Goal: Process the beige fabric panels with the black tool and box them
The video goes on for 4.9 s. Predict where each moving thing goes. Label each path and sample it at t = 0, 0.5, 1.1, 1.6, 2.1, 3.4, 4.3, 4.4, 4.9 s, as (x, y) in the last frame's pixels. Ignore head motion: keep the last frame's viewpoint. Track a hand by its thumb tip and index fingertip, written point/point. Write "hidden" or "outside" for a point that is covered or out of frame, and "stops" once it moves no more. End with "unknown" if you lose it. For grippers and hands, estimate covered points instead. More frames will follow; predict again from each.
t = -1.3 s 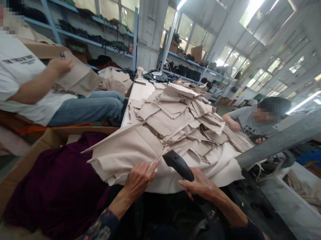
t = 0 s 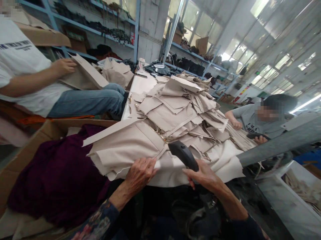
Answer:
black handheld tool with hose: (185, 155) (183, 143) (162, 148) (150, 141) (153, 139) (203, 160) (182, 147) (182, 150) (189, 157)
beige fabric panel with zipper: (125, 149) (128, 146) (133, 164) (140, 179) (136, 187) (129, 146) (127, 150) (127, 150) (133, 148)
left hand: (156, 168)/(155, 160) (156, 168)/(155, 164) (131, 140)/(136, 133) (132, 158)/(129, 140) (127, 166)/(123, 145) (156, 163)/(161, 159) (145, 154)/(142, 144) (140, 149)/(140, 141) (154, 163)/(161, 157)
right hand: (183, 170)/(188, 173) (179, 158)/(183, 160) (165, 167)/(167, 165) (148, 163)/(154, 164) (150, 159)/(157, 160) (201, 177)/(205, 181) (179, 158)/(184, 161) (181, 163)/(185, 165) (188, 172)/(193, 175)

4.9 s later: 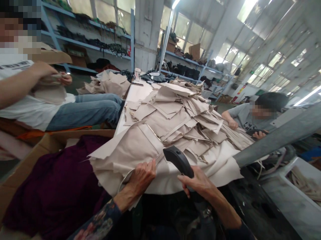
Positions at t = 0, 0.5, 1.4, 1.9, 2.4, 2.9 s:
black handheld tool with hose: (179, 161) (175, 153) (164, 152) (170, 144) (165, 153) (166, 152)
beige fabric panel with zipper: (126, 157) (126, 157) (125, 150) (124, 156) (119, 157) (126, 149)
left hand: (148, 170)/(155, 163) (151, 171)/(155, 161) (149, 171)/(153, 170) (151, 170)/(154, 163) (151, 170)/(154, 165) (150, 172)/(154, 168)
right hand: (178, 177)/(183, 180) (172, 163)/(175, 167) (163, 168)/(168, 171) (167, 156)/(170, 160) (163, 166)/(167, 170) (165, 165)/(170, 168)

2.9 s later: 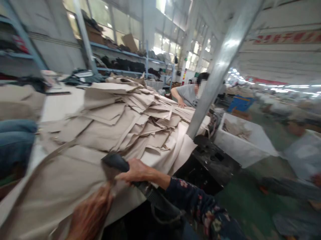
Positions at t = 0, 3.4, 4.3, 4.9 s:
black handheld tool with hose: (118, 163) (139, 180) (151, 172) (126, 175)
beige fabric panel with zipper: (53, 193) hidden outside outside
beige fabric panel with zipper: (98, 133) (98, 133) (106, 143) (100, 155)
right hand: (120, 178)/(129, 177) (148, 198)/(145, 197) (155, 190)/(153, 186) (130, 190)/(136, 187)

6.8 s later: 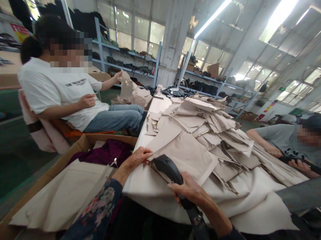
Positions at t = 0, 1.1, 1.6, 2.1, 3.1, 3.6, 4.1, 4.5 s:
black handheld tool with hose: (169, 170) (182, 167) (190, 163) (196, 166) (177, 155) (167, 167) (177, 198) (226, 191)
beige fabric panel with zipper: (180, 155) (183, 158) (185, 159) (181, 161) (152, 190) (151, 211) outside (160, 195)
left hand: (155, 155)/(153, 159) (155, 154)/(152, 158) (156, 155)/(152, 159) (161, 147)/(158, 146) (145, 184)/(144, 170) (153, 187)/(156, 179) (165, 213)/(168, 197) unknown
right hand: (168, 183)/(172, 184) (181, 182)/(185, 185) (185, 174)/(188, 176) (195, 179)/(197, 181) (174, 163)/(179, 170) (165, 185)/(172, 189) (177, 225)/(181, 223) (226, 218)/(236, 238)

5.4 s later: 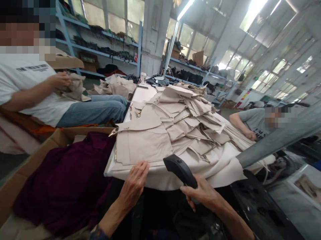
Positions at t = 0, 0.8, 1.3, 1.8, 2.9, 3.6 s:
black handheld tool with hose: (181, 171) (163, 164) (131, 167) (142, 172) (132, 165) (147, 147)
left hand: (142, 175)/(152, 166) (122, 187)/(126, 183) (116, 147)/(122, 143) (121, 146)/(128, 142) (121, 147)/(128, 142) (117, 127)/(118, 131)
right hand: (181, 187)/(187, 191) (165, 181)/(170, 184) (136, 183)/(142, 182) (146, 188)/(151, 186) (137, 182)/(141, 180) (149, 163)/(152, 164)

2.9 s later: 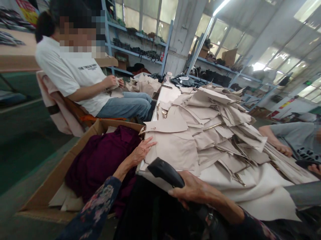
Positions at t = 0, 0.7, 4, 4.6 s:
black handheld tool with hose: (167, 173) (182, 156) hidden hidden
beige fabric panel with zipper: (170, 147) (171, 147) (141, 131) (141, 131)
beige fabric panel with zipper: (185, 115) (185, 115) (185, 115) (191, 117)
left hand: (151, 147)/(156, 143) (151, 128)/(151, 132) (174, 118)/(172, 119) (185, 124)/(182, 128)
right hand: (173, 193)/(175, 192) (185, 175)/(187, 176) unknown

